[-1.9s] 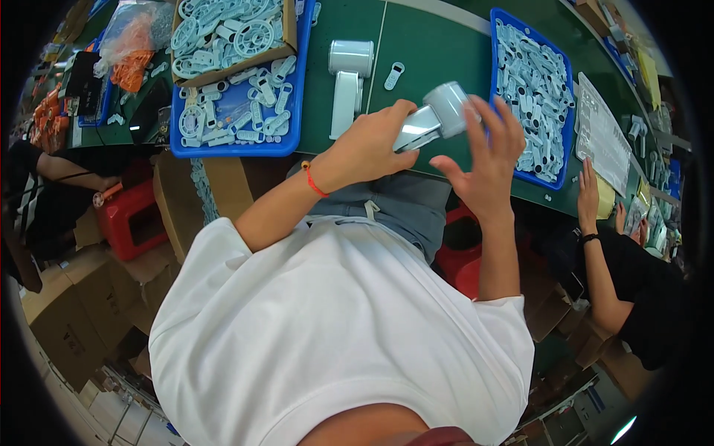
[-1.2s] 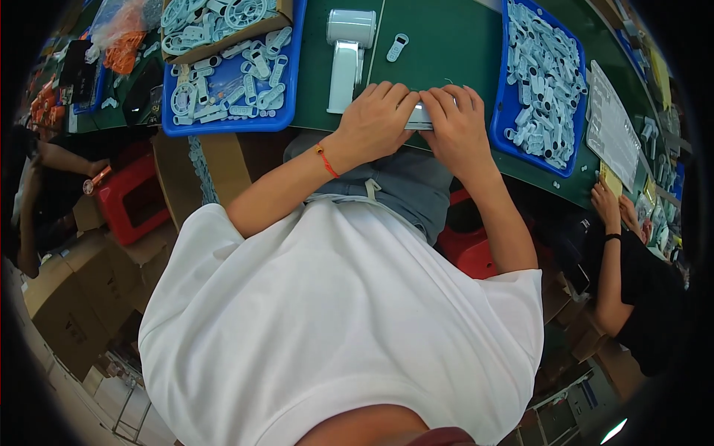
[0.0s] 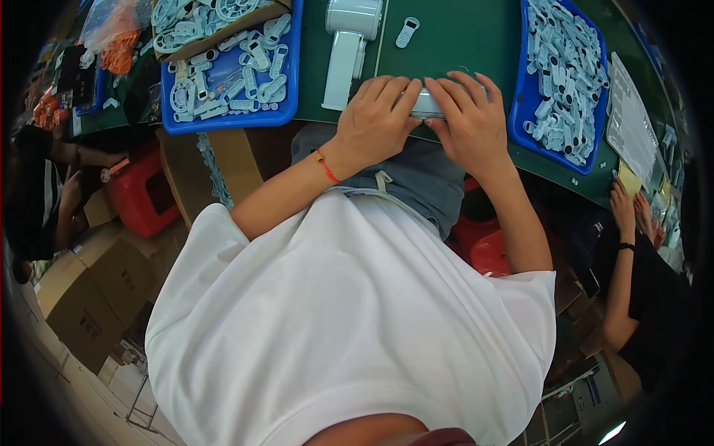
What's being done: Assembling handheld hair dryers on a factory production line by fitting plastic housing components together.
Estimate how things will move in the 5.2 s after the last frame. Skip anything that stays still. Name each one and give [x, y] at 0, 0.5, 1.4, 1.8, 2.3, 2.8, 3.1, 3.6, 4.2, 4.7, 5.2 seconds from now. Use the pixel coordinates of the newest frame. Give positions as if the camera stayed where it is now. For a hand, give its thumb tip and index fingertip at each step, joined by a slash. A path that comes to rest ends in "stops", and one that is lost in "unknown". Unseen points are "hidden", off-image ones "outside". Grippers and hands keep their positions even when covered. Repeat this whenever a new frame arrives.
pale blue handheld dryer housing: [432, 101] [430, 103] [426, 100] [444, 119] [408, 139] [409, 155] [393, 153] [449, 164] [470, 165] [482, 88] [458, 63]
left hand: [412, 119]/[421, 83] [423, 119]/[418, 85] [415, 119]/[412, 83] [418, 181]/[426, 148] [388, 195]/[398, 166] [402, 210]/[376, 190] [384, 190]/[365, 179] [391, 92]/[383, 78] [556, 64]/[539, 33] [402, 86]/[402, 76] [434, 104]/[428, 74]
right hand: [434, 120]/[429, 79] [439, 119]/[432, 81] [435, 114]/[424, 80] [464, 149]/[431, 94] [426, 158]/[412, 119] [412, 184]/[415, 131] [367, 188]/[412, 125] [404, 173]/[447, 113] [425, 168]/[485, 111] [443, 85]/[456, 70] [420, 101]/[450, 69]

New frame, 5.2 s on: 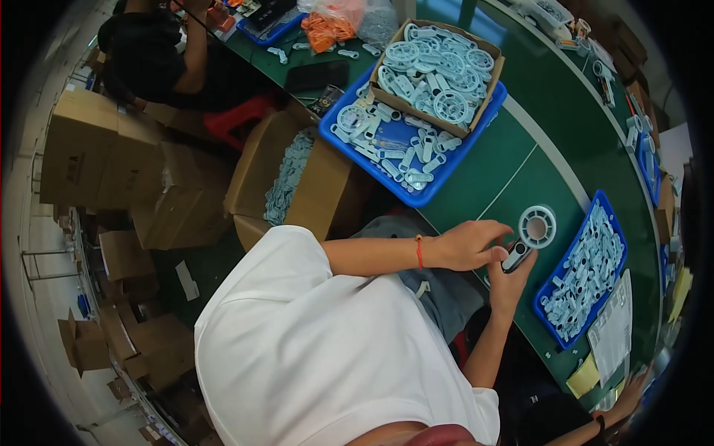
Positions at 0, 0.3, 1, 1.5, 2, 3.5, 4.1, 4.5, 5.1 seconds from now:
pale blue handheld dryer housing: [530, 236] [522, 228] [519, 230] [513, 235] [512, 232] [507, 229] [523, 250] [547, 270] [529, 245]
left hand: [506, 255]/[509, 234] [500, 252]/[504, 237] [497, 283]/[511, 225] [480, 283]/[502, 227] [480, 275]/[498, 223] [483, 241]/[498, 229] [491, 259]/[507, 239] [470, 216]/[478, 215] [473, 225]/[478, 226]
right hand: [495, 248]/[520, 237] [488, 249]/[531, 233] [494, 259]/[517, 235] [502, 263]/[507, 240] [488, 252]/[500, 248] [506, 255]/[519, 237] [497, 257]/[518, 235] [530, 243]/[560, 227] [511, 226]/[519, 224]

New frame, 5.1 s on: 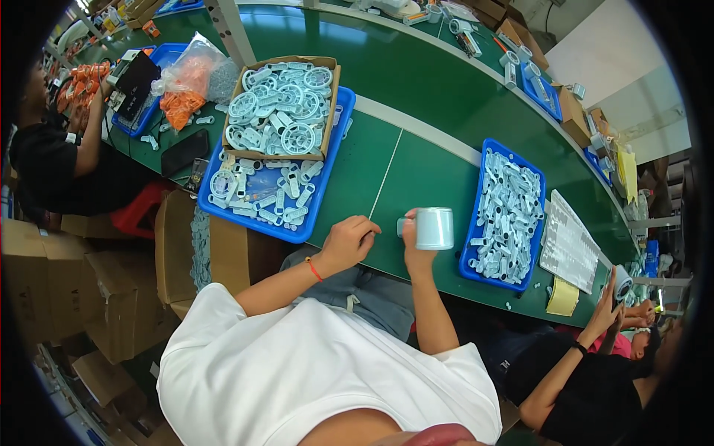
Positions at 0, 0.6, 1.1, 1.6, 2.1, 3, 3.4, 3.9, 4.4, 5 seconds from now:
pale blue handheld dryer housing: [428, 229] [381, 209] [396, 208] [399, 213] [399, 212] [409, 224] [409, 228] [394, 219] [394, 226] [392, 224]
left hand: [369, 233]/[374, 231] [381, 237]/[377, 218] [386, 239]/[383, 227] [397, 243]/[376, 234] [395, 240]/[376, 238] [383, 272]/[388, 219] [387, 273]/[390, 222] [395, 273]/[384, 215] [392, 278]/[382, 227] [385, 266]/[388, 235]
right hand: [403, 220]/[410, 214] [366, 244]/[393, 215] [370, 247]/[410, 217] [376, 250]/[412, 221] [375, 252]/[414, 223] [399, 252]/[398, 226] [411, 254]/[406, 234] [388, 246]/[404, 244] [381, 255]/[405, 263] [425, 252]/[417, 233]

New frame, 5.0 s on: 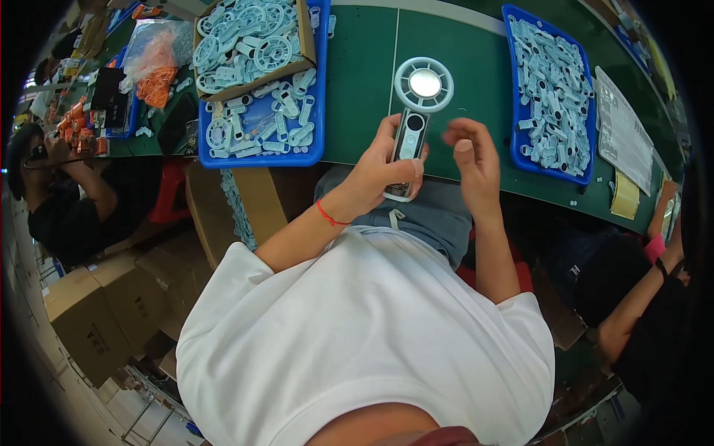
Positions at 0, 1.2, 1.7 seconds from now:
pale blue handheld dryer housing: [416, 114] [443, 113] [443, 109]
left hand: [418, 167]/[415, 129] [440, 146]/[408, 147] [437, 135]/[410, 134]
right hand: [464, 141]/[451, 120] [451, 148]/[446, 117] [452, 144]/[447, 111]

